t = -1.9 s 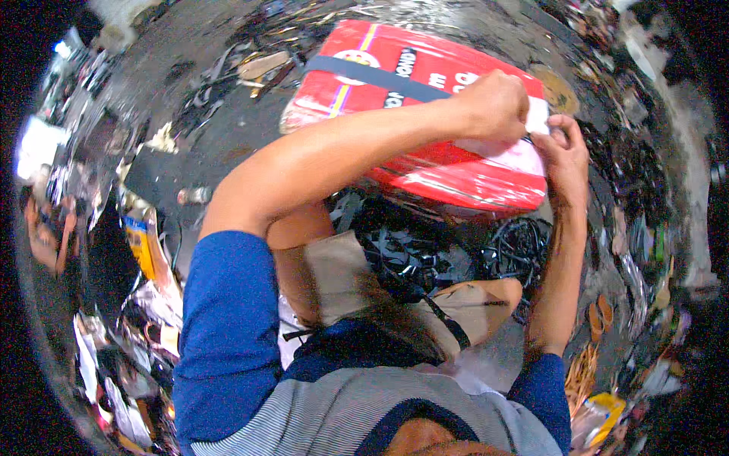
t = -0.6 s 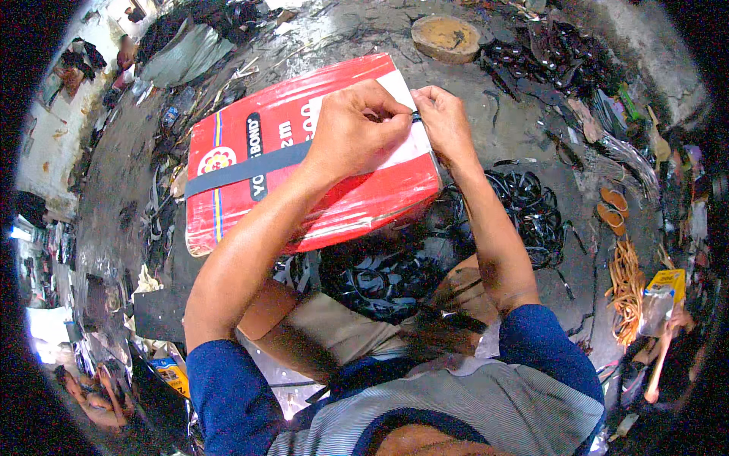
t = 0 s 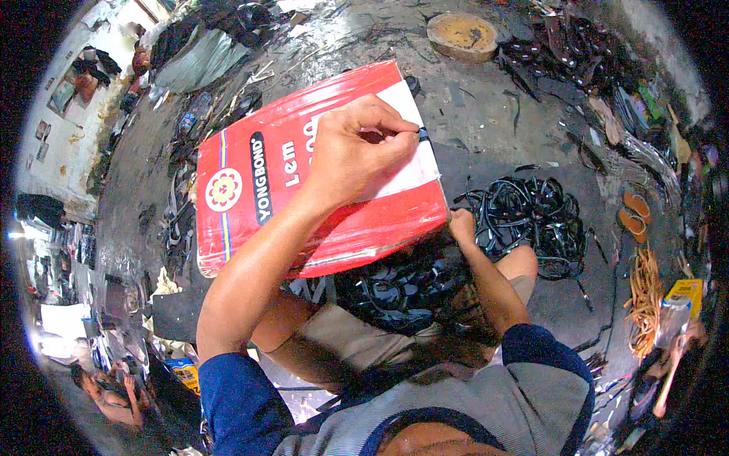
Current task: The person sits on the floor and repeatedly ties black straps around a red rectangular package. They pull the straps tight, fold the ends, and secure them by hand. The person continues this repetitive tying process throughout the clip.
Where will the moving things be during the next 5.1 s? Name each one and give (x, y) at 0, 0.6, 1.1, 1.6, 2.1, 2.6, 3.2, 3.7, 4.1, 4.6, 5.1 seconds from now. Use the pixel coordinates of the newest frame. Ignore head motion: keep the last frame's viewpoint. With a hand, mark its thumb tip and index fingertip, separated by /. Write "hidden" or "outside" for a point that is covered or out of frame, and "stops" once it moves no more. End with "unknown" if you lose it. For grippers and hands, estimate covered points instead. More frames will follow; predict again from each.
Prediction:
black strap with grey underside: (425, 136) (441, 182) (472, 203) hidden hidden hidden hidden hidden hidden hidden hidden
small bottle with white cap: (208, 329) (208, 329) (208, 329) (208, 329) (208, 329) (212, 324) (220, 330) (223, 324) (217, 330) stops
black strap with grey underside: hidden hidden hidden (438, 282) (435, 302) (442, 299) (449, 296) (417, 294) (417, 266) (409, 334) (414, 300)
left hand: (407, 135)/(408, 133) (393, 159)/(415, 136) (381, 171)/(392, 138) (287, 325)/(271, 318) (221, 324)/(231, 331) (217, 313)/(225, 323) (236, 319)/(219, 330) (238, 319)/(222, 325) (231, 333)/(213, 344) (398, 301)/(388, 277) (418, 309)/(416, 285)
right hand: (447, 209)/(449, 214) (466, 221)/(471, 221) (468, 234)/(479, 229) (429, 290)/(435, 287) (426, 307)/(427, 305) (443, 310)/(442, 301) (445, 308)/(442, 299) (409, 299)/(410, 301) (403, 272)/(418, 258) (404, 298)/(405, 292) (419, 301)/(415, 284)

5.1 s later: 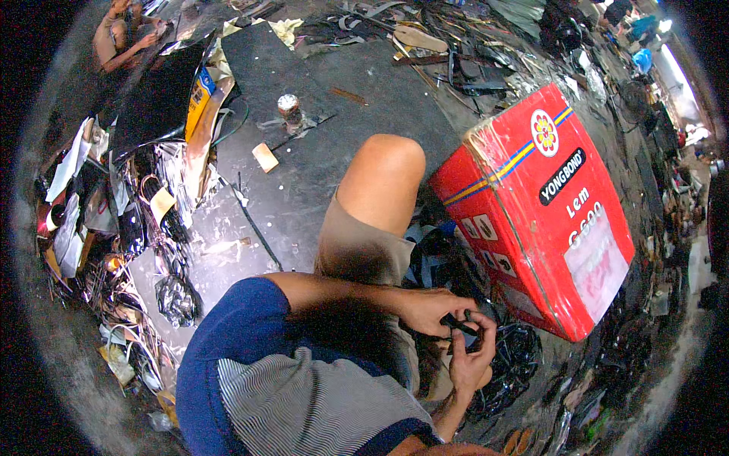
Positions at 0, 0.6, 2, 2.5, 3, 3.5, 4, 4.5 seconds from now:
black strap with grey underside: (458, 326) (472, 349) (558, 186) (562, 191) (559, 189) (562, 195) (559, 197) (540, 189)
left hand: (453, 334)/(472, 321) (460, 345)/(472, 339) (597, 273)/(601, 261) (592, 275)/(597, 267) (595, 267)/(594, 264) (603, 280)/(601, 275) stops
right hand: (460, 330)/(474, 321) (448, 352)/(480, 317) (604, 281)/(613, 280) (601, 294)/(607, 288) (597, 279)/(606, 279) (609, 281)/(600, 285) (630, 267)/(618, 270) (558, 267)/(554, 268)

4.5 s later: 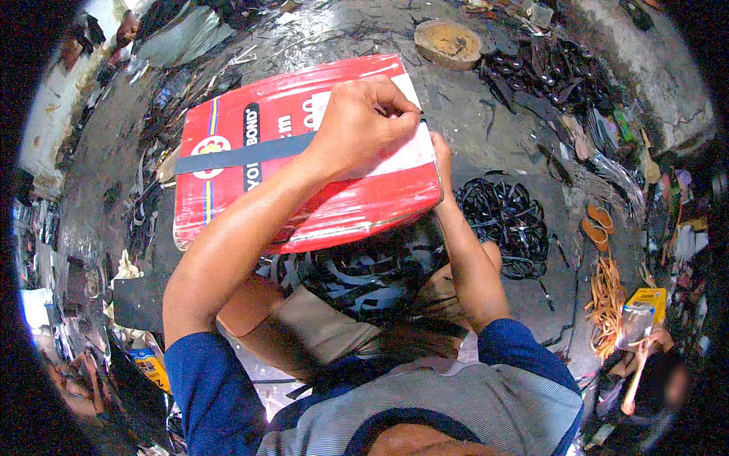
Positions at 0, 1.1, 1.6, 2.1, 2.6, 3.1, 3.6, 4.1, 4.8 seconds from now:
black strap with grey underside: (298, 145) (397, 150) (432, 165) hidden hidden hidden hidden hidden hidden
black strap with grey underside: hidden hidden hidden hidden (376, 293) (424, 293) (424, 303) (513, 272) (383, 273)
left hand: (409, 116)/(406, 118) (386, 130)/(396, 122) (397, 146)/(413, 122) (404, 151)/(415, 117) (391, 307)/(390, 274) (365, 316)/(367, 304) (399, 308)/(400, 310) (384, 320)/(382, 310) (332, 318)/(332, 310)
right hand: (409, 136)/(411, 138) (428, 212)/(435, 207) (474, 210)/(484, 204) (422, 234)/(431, 229) (375, 289)/(382, 277) (454, 311)/(454, 291) (454, 310)/(449, 300) (647, 232)/(636, 227) (460, 258)/(456, 244)

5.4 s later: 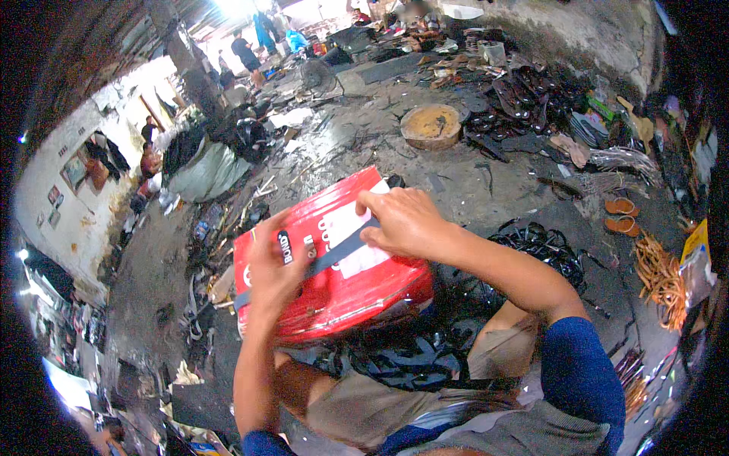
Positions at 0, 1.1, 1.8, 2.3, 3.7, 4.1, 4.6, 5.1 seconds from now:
black strap with grey underside: (322, 263) (297, 270) (309, 267) (310, 278) (475, 230) hidden hidden hidden
black strap with grey underside: hidden hidden hidden hidden hidden (433, 343) (414, 355) (336, 292)
left hand: (294, 248)/(281, 222) (373, 236)/(370, 235) (387, 219)/(384, 222) (392, 219)/(390, 221) (385, 236)/(397, 218) (401, 261)/(414, 235) (415, 361)/(406, 336) (232, 325)/(217, 310)
right hand: (365, 230)/(366, 213) (387, 228)/(391, 219) (391, 208)/(401, 220) (420, 242)/(425, 252) (529, 247)/(538, 250) (436, 353)/(445, 345) (435, 363)/(433, 353) (427, 287)/(421, 271)

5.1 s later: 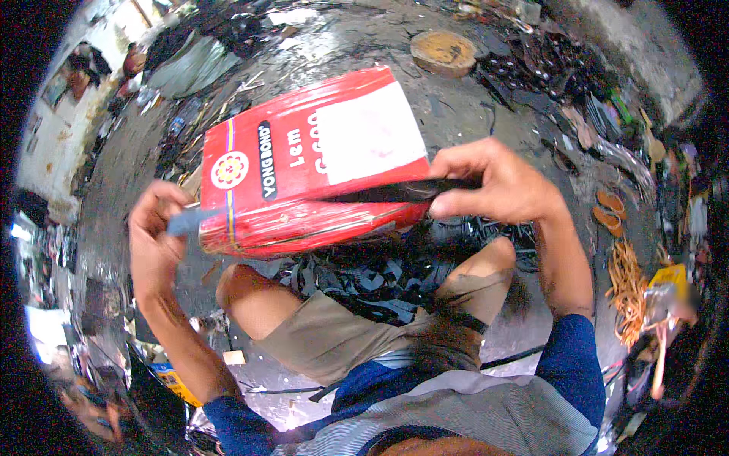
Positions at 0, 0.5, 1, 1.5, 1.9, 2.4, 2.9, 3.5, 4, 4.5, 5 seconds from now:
black strap with grey underside: (330, 197) (270, 163) (286, 168) (287, 168) (287, 167) (295, 165) (307, 162) (403, 136) (413, 181) (520, 209) hidden
left hand: (200, 228)/(185, 209) (164, 209)/(161, 201) (383, 132)/(376, 111) (383, 142)/(381, 135) (381, 137)/(378, 137) (390, 131)/(386, 132) (406, 127)/(402, 131) (398, 129)/(397, 132) (391, 133)/(395, 126) (396, 137)/(421, 120) (404, 264)/(430, 238)
right hand: (436, 213)/(430, 193) (395, 127)/(366, 117) (391, 129)/(388, 108) (401, 140)/(401, 129) (400, 132)/(402, 126) (402, 118)/(415, 123) (423, 103)/(424, 123) (419, 173)/(421, 178) (432, 219)/(436, 219) (542, 211)/(550, 214) (386, 314)/(387, 309)

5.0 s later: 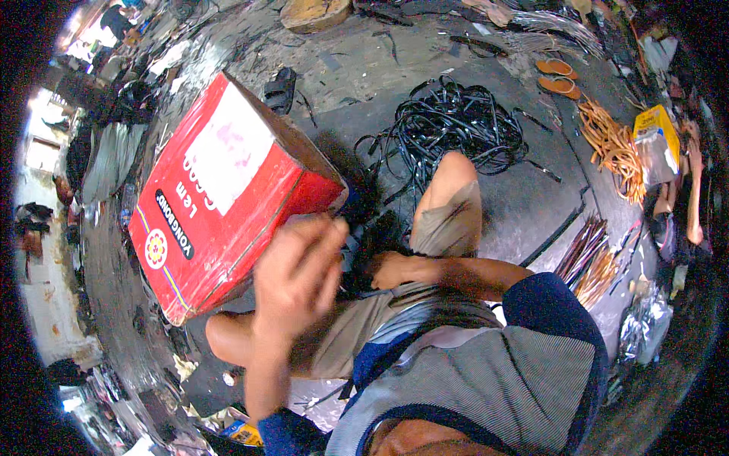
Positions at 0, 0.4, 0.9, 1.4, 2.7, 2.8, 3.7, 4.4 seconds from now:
black strap with grey underside: hidden (363, 288) (179, 228) (190, 208) (192, 214) (192, 212) (202, 201) (299, 108)
left hand: (328, 251)/(333, 216) (330, 291)/(313, 272) (144, 310)/(148, 310) (197, 160)/(172, 136) (242, 131)/(242, 135) (243, 129)/(243, 131) (252, 118)/(253, 116) (253, 115)/(254, 112)
right hand: (374, 283)/(373, 277) (341, 252)/(346, 229) (247, 158)/(250, 142) (241, 135)/(236, 116) (256, 116)/(250, 91) (257, 108)/(259, 90) (257, 80)/(269, 82) (362, 159)/(365, 161)

